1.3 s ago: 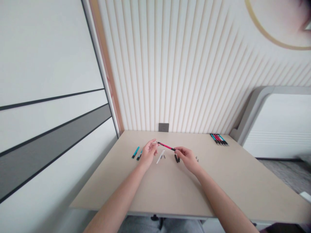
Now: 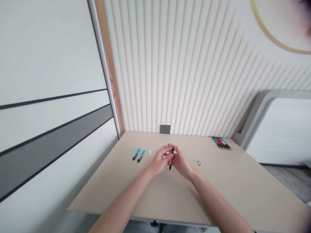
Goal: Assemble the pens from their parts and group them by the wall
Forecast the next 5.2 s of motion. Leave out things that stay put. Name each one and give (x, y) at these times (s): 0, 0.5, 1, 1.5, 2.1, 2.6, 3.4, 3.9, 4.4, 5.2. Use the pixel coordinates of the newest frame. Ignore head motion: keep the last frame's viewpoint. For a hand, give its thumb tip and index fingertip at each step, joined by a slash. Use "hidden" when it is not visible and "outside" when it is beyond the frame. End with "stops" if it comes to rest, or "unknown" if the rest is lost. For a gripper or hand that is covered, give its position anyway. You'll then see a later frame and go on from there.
red and black pen: (172, 159) (178, 154) (179, 156) (178, 155) (175, 157) (170, 149) (212, 144) (214, 144) (215, 144) (214, 140)
left hand: (174, 155)/(176, 150) (169, 151)/(172, 149) (165, 152)/(168, 152) (167, 156)/(170, 154) (173, 163)/(175, 158) (171, 158)/(171, 158) (169, 159)/(172, 161) (167, 158)/(170, 160) (166, 155)/(167, 158) (158, 150)/(159, 151)
right hand: (177, 147)/(168, 146) (179, 143)/(173, 143) (179, 144)/(174, 146) (180, 144)/(175, 146) (177, 145)/(173, 145) (171, 153)/(167, 152) (211, 147)/(210, 149) (215, 147)/(218, 148) (220, 152)/(219, 153) (219, 147)/(219, 149)

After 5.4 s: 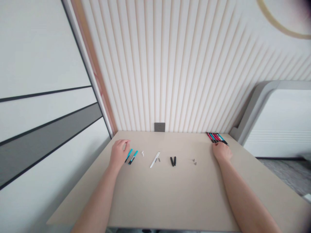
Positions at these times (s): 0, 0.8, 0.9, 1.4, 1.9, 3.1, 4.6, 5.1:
turquoise pen barrel: (133, 157) (135, 154) (135, 154) (138, 153) (158, 162) (164, 157) (160, 162) (163, 163)
left hand: (129, 143)/(132, 143) (136, 153)/(138, 153) (136, 154)/(138, 154) (138, 153)/(141, 153) (158, 162)/(162, 160) (141, 155)/(144, 155) (159, 159)/(164, 160) (161, 163)/(167, 160)
right hand: (215, 144)/(215, 146) (215, 146)/(214, 144) (212, 144)/(210, 141) (182, 153)/(179, 152) (164, 164)/(160, 160) (173, 159)/(172, 159) (166, 162)/(165, 162) (167, 161)/(167, 162)

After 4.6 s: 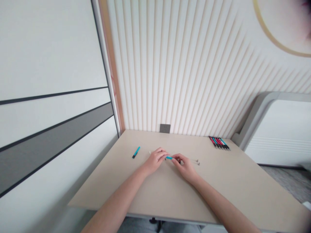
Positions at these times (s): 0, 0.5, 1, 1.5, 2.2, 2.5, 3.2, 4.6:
turquoise pen barrel: (168, 158) (170, 159) (169, 155) (169, 156) (168, 156) (169, 157) (169, 153) (159, 150)
left hand: (167, 156)/(171, 157) (169, 159)/(174, 157) (167, 156)/(170, 154) (168, 158)/(170, 157) (166, 157)/(169, 157) (167, 158)/(170, 158) (166, 155)/(167, 154) (156, 151)/(158, 151)
right hand: (173, 159)/(172, 159) (174, 158)/(173, 159) (178, 157)/(177, 157) (178, 156)/(177, 157) (176, 159)/(173, 155) (176, 159)/(174, 160) (178, 159)/(176, 154) (166, 154)/(166, 155)

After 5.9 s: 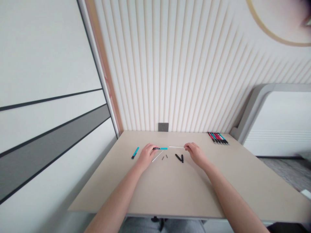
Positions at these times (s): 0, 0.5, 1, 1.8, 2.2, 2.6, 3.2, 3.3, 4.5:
white ink refill: (177, 147) (176, 149) (172, 152) (173, 152) (172, 147) (172, 147) (172, 148) stops
small metal spring: (167, 156) (167, 156) (167, 156) (167, 156) (167, 156) (170, 156) (180, 149) (179, 149) (178, 151)
right hand: (187, 147)/(185, 150) (185, 149)/(183, 151) (176, 154)/(173, 154) (177, 152)/(178, 157) (179, 150)/(175, 149) (169, 156)/(170, 157) (182, 149)/(181, 151) (182, 149)/(181, 151) (180, 150)/(179, 153)

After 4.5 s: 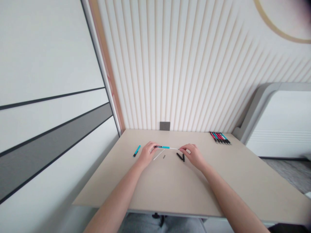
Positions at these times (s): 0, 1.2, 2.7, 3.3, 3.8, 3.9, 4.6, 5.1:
black pen grip: (179, 156) (179, 156) (183, 147) (180, 146) (180, 146) (179, 147) (175, 151) (175, 150)
right hand: (181, 149)/(180, 152) (195, 149)/(194, 150) (183, 147)/(180, 142) (182, 146)/(183, 145) (182, 146)/(183, 145) (182, 146)/(183, 145) (178, 150)/(178, 153) (178, 152)/(177, 149)

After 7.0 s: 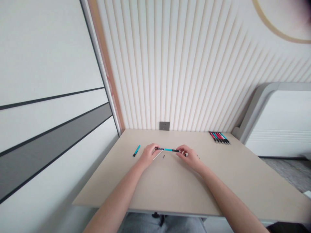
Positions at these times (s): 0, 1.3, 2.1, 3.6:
silver cone pen tip: hidden hidden (188, 148) (179, 150)
right hand: (178, 153)/(177, 151) (193, 150)/(193, 150) (188, 149)/(188, 149) (178, 152)/(178, 150)

